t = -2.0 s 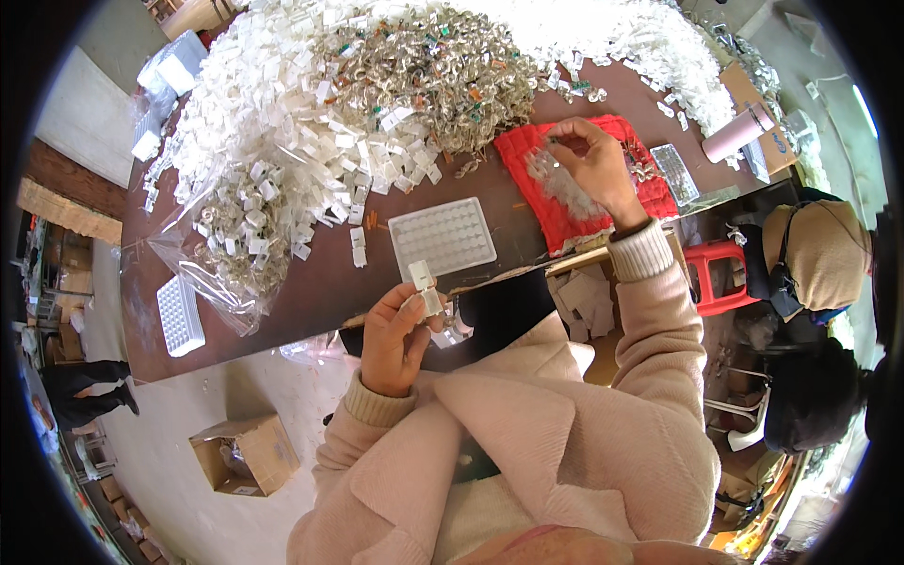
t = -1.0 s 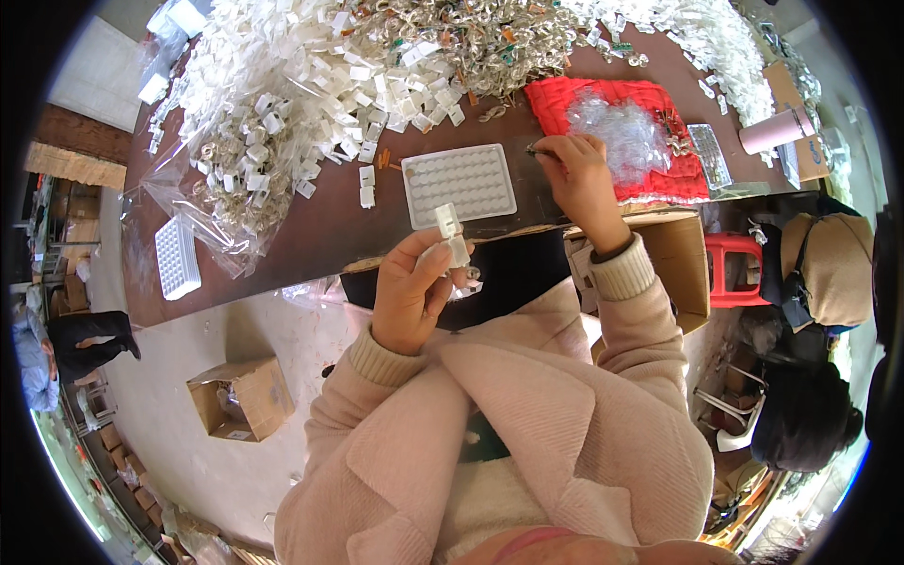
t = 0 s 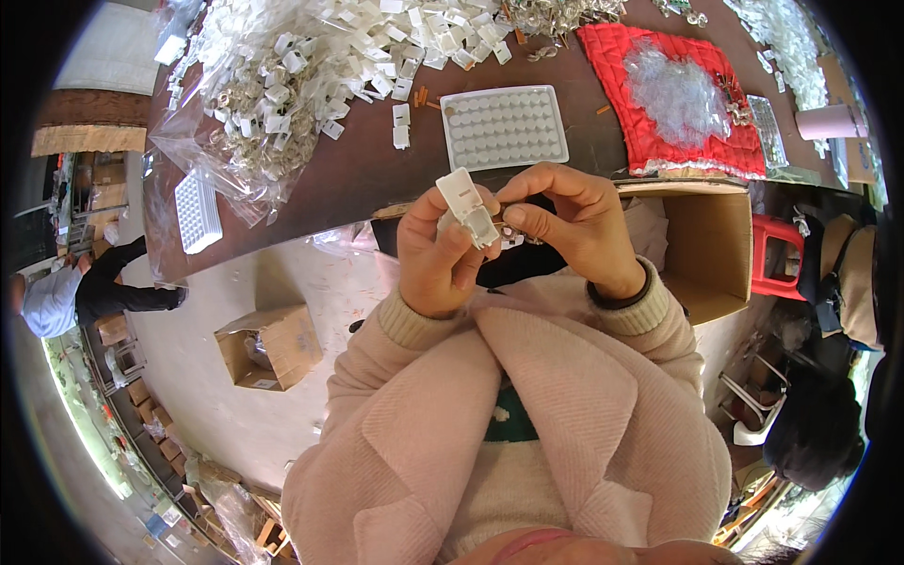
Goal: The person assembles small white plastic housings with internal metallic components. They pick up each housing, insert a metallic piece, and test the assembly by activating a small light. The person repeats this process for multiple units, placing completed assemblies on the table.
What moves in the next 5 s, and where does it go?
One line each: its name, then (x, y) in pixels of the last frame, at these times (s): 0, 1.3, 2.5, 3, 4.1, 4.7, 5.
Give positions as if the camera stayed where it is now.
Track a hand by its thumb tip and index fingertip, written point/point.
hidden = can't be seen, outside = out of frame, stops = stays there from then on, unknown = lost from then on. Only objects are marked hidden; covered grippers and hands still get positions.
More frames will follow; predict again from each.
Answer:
white hinged plastic housing with key rings: (472, 212) (467, 182) (474, 205) (450, 190) (442, 184) (428, 170) (426, 165)
small green circuit board with metal contacts: (500, 216) (488, 188) (490, 216) (466, 202) hidden hidden hidden
left hand: (451, 231)/(473, 194) (457, 199)/(455, 173) (480, 228)/(466, 205) (460, 215)/(442, 194) (432, 200)/(433, 188) (422, 185)/(421, 171) (408, 176)/(418, 162)
right hand: (510, 217)/(500, 199) (510, 196)/(506, 179) (516, 223)/(509, 207) (489, 227)/(481, 197) (468, 213)/(470, 172) (463, 176)/(454, 154) (462, 116)/(459, 101)

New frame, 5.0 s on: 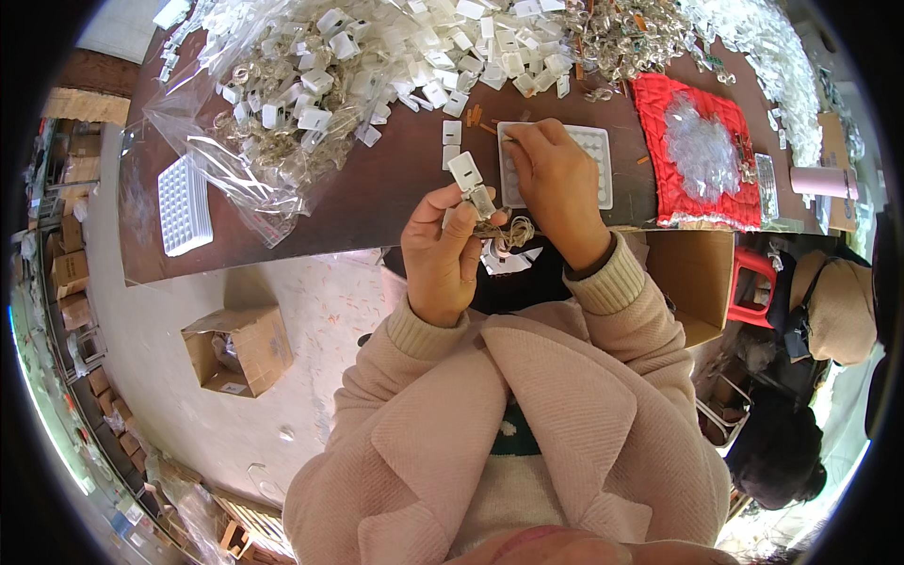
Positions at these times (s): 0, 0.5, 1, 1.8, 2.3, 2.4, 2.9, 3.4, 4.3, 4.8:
white hinged plastic housing with key rings: (477, 194) (480, 195) (465, 204) (505, 213) (528, 220) (529, 219) (539, 219) (544, 219) (533, 221) (528, 223)
white dimpled plastic tray lid: (555, 164) (555, 164) (553, 166) (642, 283) hidden hidden hidden hidden hidden hidden
left hand: (458, 204)/(466, 189) (465, 212)/(466, 194) (448, 218)/(456, 201) (481, 215)/(498, 207) (503, 222)/(519, 209) (504, 220)/(520, 208) (518, 224)/(527, 207) (528, 236)/(529, 212) (510, 225)/(519, 216) (508, 226)/(515, 212)
right hand: (513, 145)/(511, 127) (506, 215)/(504, 195) (568, 205)/(574, 197) (657, 283)/(661, 275) (600, 203)/(597, 185) (601, 204)/(596, 185) (598, 201)/(594, 188) (572, 238)/(568, 222) (555, 238)/(545, 207) (553, 221)/(557, 181)

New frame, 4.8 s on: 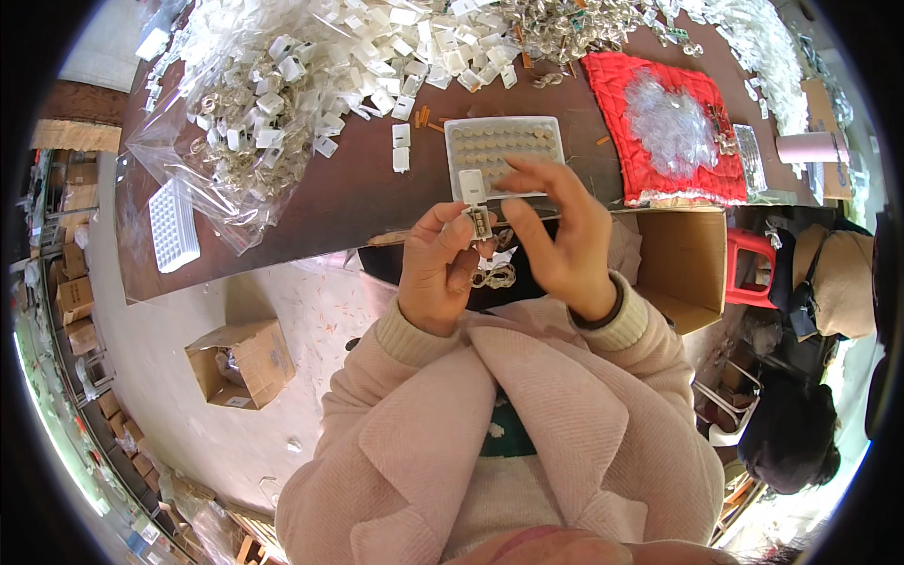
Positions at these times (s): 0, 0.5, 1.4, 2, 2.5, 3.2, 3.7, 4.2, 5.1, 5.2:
white hinged plastic housing with key rings: (479, 215) (479, 229) (475, 228) (519, 229) (523, 240) (505, 247) (505, 246) (507, 251) (378, 153) (339, 147)
left hand: (458, 219)/(467, 205) (449, 216)/(479, 209) (448, 217)/(471, 230) (501, 221)/(520, 216) (503, 240)/(515, 221) (490, 247)/(494, 228) (491, 248)/(492, 227) (487, 255)/(490, 233) (350, 156)/(367, 139) (293, 146)/(334, 132)
right hand: (499, 209)/(499, 169) (494, 243)/(485, 223) (505, 250)/(496, 221) (638, 173)/(644, 166) (548, 228)/(548, 222) (529, 242)/(529, 236) (525, 243)/(527, 233) (530, 239)/(531, 231) (554, 210)/(554, 189) (549, 214)/(545, 193)

